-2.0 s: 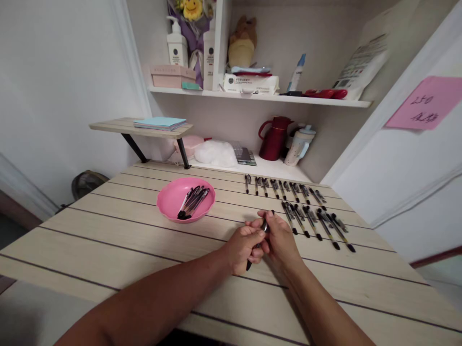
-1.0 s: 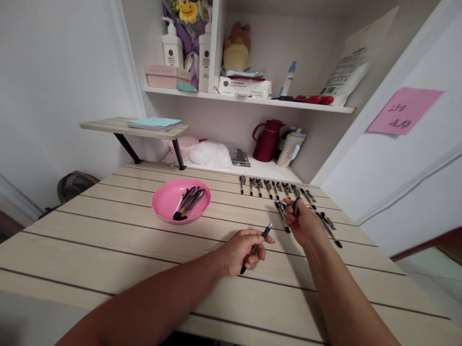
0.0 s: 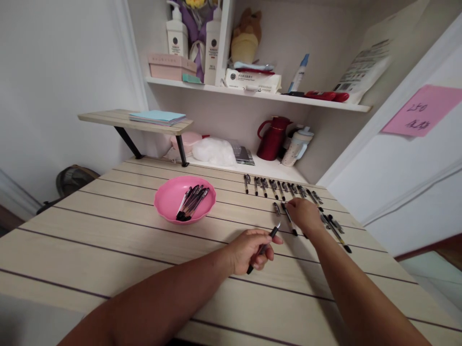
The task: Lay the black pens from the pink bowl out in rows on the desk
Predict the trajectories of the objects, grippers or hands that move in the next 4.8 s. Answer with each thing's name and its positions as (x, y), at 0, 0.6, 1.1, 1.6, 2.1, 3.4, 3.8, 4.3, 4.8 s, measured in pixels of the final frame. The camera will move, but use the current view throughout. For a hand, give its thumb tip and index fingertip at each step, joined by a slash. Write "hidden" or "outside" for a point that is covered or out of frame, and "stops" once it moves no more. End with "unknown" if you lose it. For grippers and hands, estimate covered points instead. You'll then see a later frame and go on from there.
black pen: (263, 248) (264, 251) (262, 252) (262, 251) (260, 251) (261, 245) (260, 244) (259, 222) (280, 217)
left hand: (272, 241)/(282, 243) (272, 236)/(276, 243) (271, 232)/(274, 243) (271, 231)/(274, 243) (269, 231)/(272, 240) (269, 232)/(273, 241) (266, 228)/(271, 237) (245, 212)/(256, 214) (250, 213)/(262, 217)
right hand: (289, 206)/(288, 209) (274, 220)/(276, 231) (276, 221)/(268, 227) (278, 221)/(270, 225) (274, 221)/(267, 225) (281, 218)/(283, 223) (283, 220)/(286, 229) (263, 239)/(261, 243) (283, 228)/(283, 233)

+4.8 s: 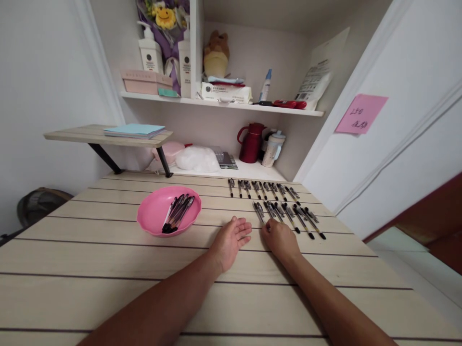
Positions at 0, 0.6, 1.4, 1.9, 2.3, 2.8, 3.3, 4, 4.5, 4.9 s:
black pen: hidden hidden hidden hidden hidden hidden hidden (174, 215) (197, 190) (232, 242)
clear and black pen cap: hidden hidden hidden hidden hidden hidden hidden hidden (202, 181) (239, 222)
right hand: (267, 227)/(267, 232) (264, 225)/(267, 227) (265, 224)/(266, 224) (266, 223)/(268, 224) (267, 224)/(269, 224) (266, 225)/(269, 224) (233, 229)/(233, 234) (229, 229)/(227, 234) (232, 217)/(230, 226) (244, 210)/(237, 216)

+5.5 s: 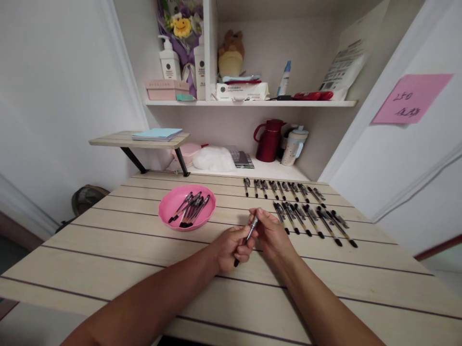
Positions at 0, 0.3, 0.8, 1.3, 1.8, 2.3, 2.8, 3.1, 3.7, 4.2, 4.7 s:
black pen: (245, 241) (246, 239) (246, 238) (248, 246) (252, 250) stops
clear and black pen cap: (253, 223) (252, 214) (252, 215) (255, 224) (281, 202) (270, 202) (268, 204) stops
left hand: (252, 229)/(257, 236) (252, 228)/(253, 235) (250, 227)/(255, 234) (259, 234)/(254, 236) (261, 237)/(263, 238) (260, 236)/(263, 238) (260, 235)/(262, 238) (259, 235)/(262, 237) (257, 230)/(260, 238) stops
right hand: (259, 210)/(252, 213) (253, 212)/(248, 214) (255, 214)/(249, 211) (257, 209)/(252, 213) (280, 199)/(274, 198) (269, 203)/(273, 207) (267, 202)/(272, 201) (268, 203)/(269, 212) (258, 218)/(256, 224) (259, 218)/(256, 225) (258, 221)/(256, 226)

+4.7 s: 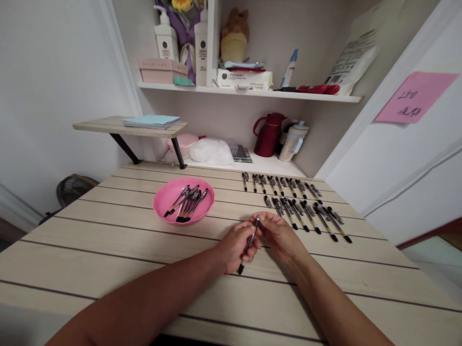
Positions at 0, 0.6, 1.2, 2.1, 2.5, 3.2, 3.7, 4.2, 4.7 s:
black pen: (249, 246) (249, 244) (249, 246) (247, 243) (241, 227) (267, 212) stops
left hand: (257, 227)/(258, 233) (258, 228)/(258, 233) (259, 231)/(260, 235) (256, 227)/(259, 232) (240, 212)/(241, 215) (246, 218)/(252, 216) stops
right hand: (259, 217)/(256, 222) (262, 216)/(257, 217) (284, 211)/(285, 213) (272, 213)/(277, 221) (245, 247)/(249, 253) (272, 220)/(273, 226) (271, 218)/(273, 223) (272, 219)/(274, 223) (279, 218)/(273, 217)

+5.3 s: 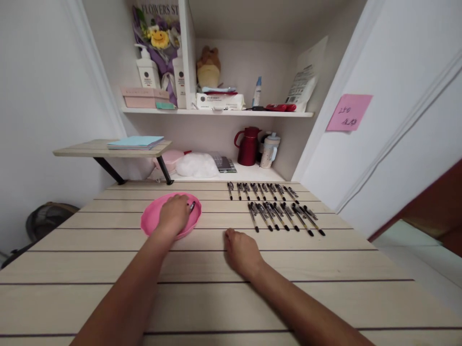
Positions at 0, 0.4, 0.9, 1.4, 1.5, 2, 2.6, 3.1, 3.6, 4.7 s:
black pen: hidden (167, 218) (227, 216) (242, 236) (240, 236) (240, 258) (233, 251) (226, 239) (227, 232) (227, 245)
clear and black pen cap: hidden hidden (232, 207) (238, 218) (239, 221) (244, 234) (254, 209) (225, 181) (219, 184) (215, 187)
left hand: (193, 208)/(193, 208) (185, 206)/(182, 201) (224, 229)/(221, 229) (246, 236)/(249, 240) (244, 236)/(248, 241) (245, 243)/(249, 245) (234, 233)/(240, 235) (223, 225)/(230, 226) (224, 222)/(231, 227) (228, 225)/(233, 230)
right hand: (231, 244)/(229, 241) (230, 240)/(228, 242) (242, 218)/(233, 220) (241, 222)/(238, 234) (241, 222)/(237, 234) (246, 217)/(242, 223) (250, 212)/(249, 210) (224, 185)/(225, 185) (221, 189)/(221, 187) unknown

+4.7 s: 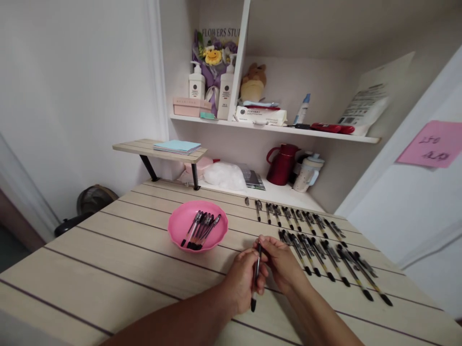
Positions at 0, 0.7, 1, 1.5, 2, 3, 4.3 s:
black pen: (256, 276) (254, 277) (255, 279) (255, 275) (242, 258) (241, 256) (243, 250)
left hand: (261, 252)/(264, 258) (260, 249)/(262, 259) (260, 250)/(263, 260) (261, 250)/(263, 258) (243, 236)/(247, 244) stops

